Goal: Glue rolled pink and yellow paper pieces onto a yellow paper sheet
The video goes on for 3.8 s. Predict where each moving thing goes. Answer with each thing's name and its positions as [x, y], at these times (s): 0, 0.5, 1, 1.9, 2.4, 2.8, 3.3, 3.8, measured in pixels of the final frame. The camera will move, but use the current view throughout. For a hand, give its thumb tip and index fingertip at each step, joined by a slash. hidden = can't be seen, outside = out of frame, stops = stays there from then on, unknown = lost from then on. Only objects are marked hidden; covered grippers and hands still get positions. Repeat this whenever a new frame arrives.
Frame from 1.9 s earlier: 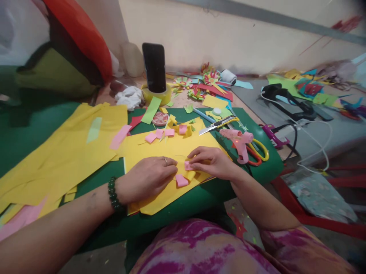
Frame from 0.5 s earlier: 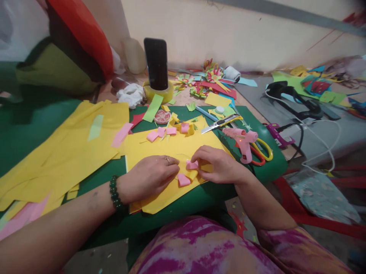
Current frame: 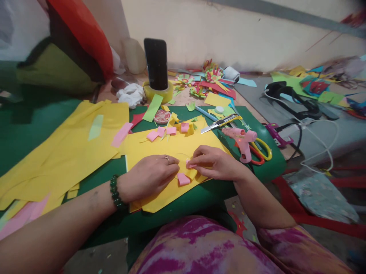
right hand: [195, 167]/[187, 168] [193, 165]/[186, 167] [190, 167]/[186, 168] [195, 165]/[188, 168] [196, 163]/[188, 168] [202, 165]/[192, 165] [194, 165]/[189, 167] [196, 166]/[189, 167]

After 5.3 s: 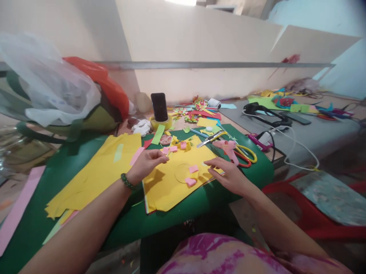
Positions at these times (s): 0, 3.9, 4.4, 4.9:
left hand: [170, 157]/[165, 162] [171, 175]/[175, 169] [172, 175]/[177, 162] [171, 175]/[177, 158]

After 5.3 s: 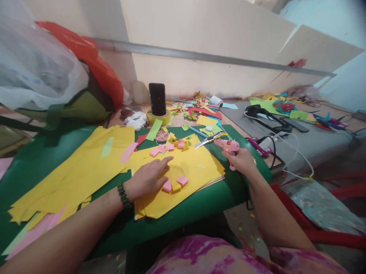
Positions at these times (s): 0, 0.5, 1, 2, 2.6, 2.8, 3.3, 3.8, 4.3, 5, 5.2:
rolled yellow paper piece: hidden [186, 145] [186, 142] [175, 123] [171, 140] [175, 139] [238, 148] [184, 166] [186, 164] [183, 170] [184, 171]
left hand: [165, 177]/[172, 159] [165, 177]/[172, 159] [165, 177]/[173, 159] [166, 177]/[173, 162] [176, 158]/[177, 144] [183, 150]/[179, 156] [157, 142]/[157, 133] [187, 168]/[184, 169] [184, 167]/[180, 168] [163, 173]/[177, 174] [163, 175]/[180, 174]
right hand: [222, 152]/[230, 162] [224, 153]/[229, 156] [188, 139]/[186, 141] [176, 124]/[175, 123] [173, 142]/[171, 141] [174, 141]/[172, 140] [234, 150]/[235, 147] [183, 164]/[185, 165] [187, 167]/[190, 163] [186, 169]/[187, 168] [186, 169]/[186, 169]

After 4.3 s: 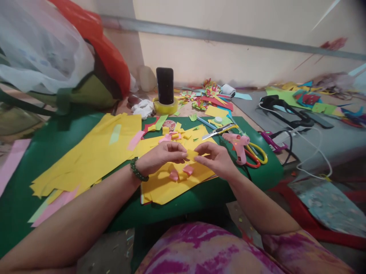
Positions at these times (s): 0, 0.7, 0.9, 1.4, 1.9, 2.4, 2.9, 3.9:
rolled pink paper piece: [188, 170] [188, 170] [188, 170] [188, 170] [188, 170] [188, 170] [188, 170] [179, 170]
rolled yellow paper piece: [193, 155] [189, 161] [190, 161] [190, 162] [192, 161] [188, 163] [187, 163] [188, 169]
left hand: [191, 157]/[186, 158] [169, 163]/[183, 164] [169, 164]/[185, 164] [180, 176]/[185, 168] [179, 176]/[186, 167] [179, 171]/[183, 162] [173, 165]/[178, 162] [169, 156]/[172, 154]
right hand: [194, 157]/[197, 154] [192, 159]/[193, 159] [192, 159]/[192, 159] [193, 160]/[191, 160] [194, 155]/[193, 156] [191, 160]/[186, 166] [189, 159]/[186, 164] [196, 170]/[189, 162]

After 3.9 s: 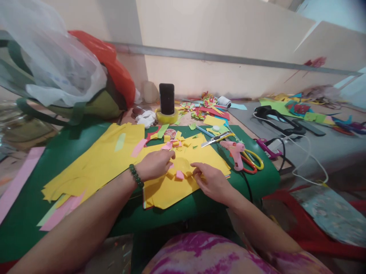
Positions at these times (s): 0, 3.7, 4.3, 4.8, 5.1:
pink hot glue gun: [234, 151] [223, 157] [237, 148] [233, 149] [233, 149]
left hand: [171, 162]/[173, 160] [172, 167]/[177, 165] [173, 166]/[177, 167] [171, 167]/[174, 172] [171, 167]/[174, 173]
right hand: [196, 176]/[189, 168] [222, 164]/[220, 163] [229, 154]/[237, 163] [200, 151]/[199, 154] [176, 146]/[178, 140]

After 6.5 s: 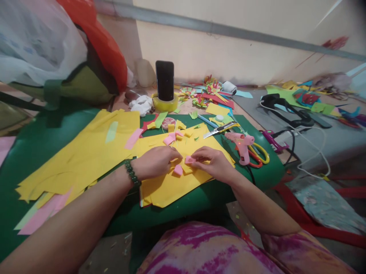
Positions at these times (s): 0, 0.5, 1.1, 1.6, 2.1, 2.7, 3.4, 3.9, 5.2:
rolled pink paper piece: [178, 170] [178, 170] [178, 170] [178, 170] [178, 170] [178, 170] [174, 160] [182, 150] [170, 171]
rolled yellow paper piece: [187, 169] [187, 169] [187, 169] [187, 169] [187, 169] [187, 169] [179, 168] [179, 158] [175, 181]
rolled pink paper piece: [189, 161] [189, 162] [189, 162] [188, 163] hidden hidden [189, 166] [185, 164] [185, 181]
yellow paper circle: [184, 160] [184, 160] [184, 160] [184, 160] [184, 160] [184, 160] [185, 157] [190, 156] [185, 168]
left hand: [173, 162]/[181, 163] [171, 162]/[185, 159] [170, 162]/[184, 161] [170, 161]/[183, 162] [172, 162]/[183, 162] [170, 162]/[182, 158] [167, 145]/[171, 141] [180, 145]/[181, 138] [178, 155]/[183, 138]
right hand: [190, 162]/[189, 160] [191, 164]/[190, 165] [200, 160]/[188, 163] [196, 164]/[187, 166] [193, 163]/[188, 166] [194, 161]/[187, 165] [196, 170]/[187, 158] [199, 150]/[197, 145] [188, 156]/[187, 145]

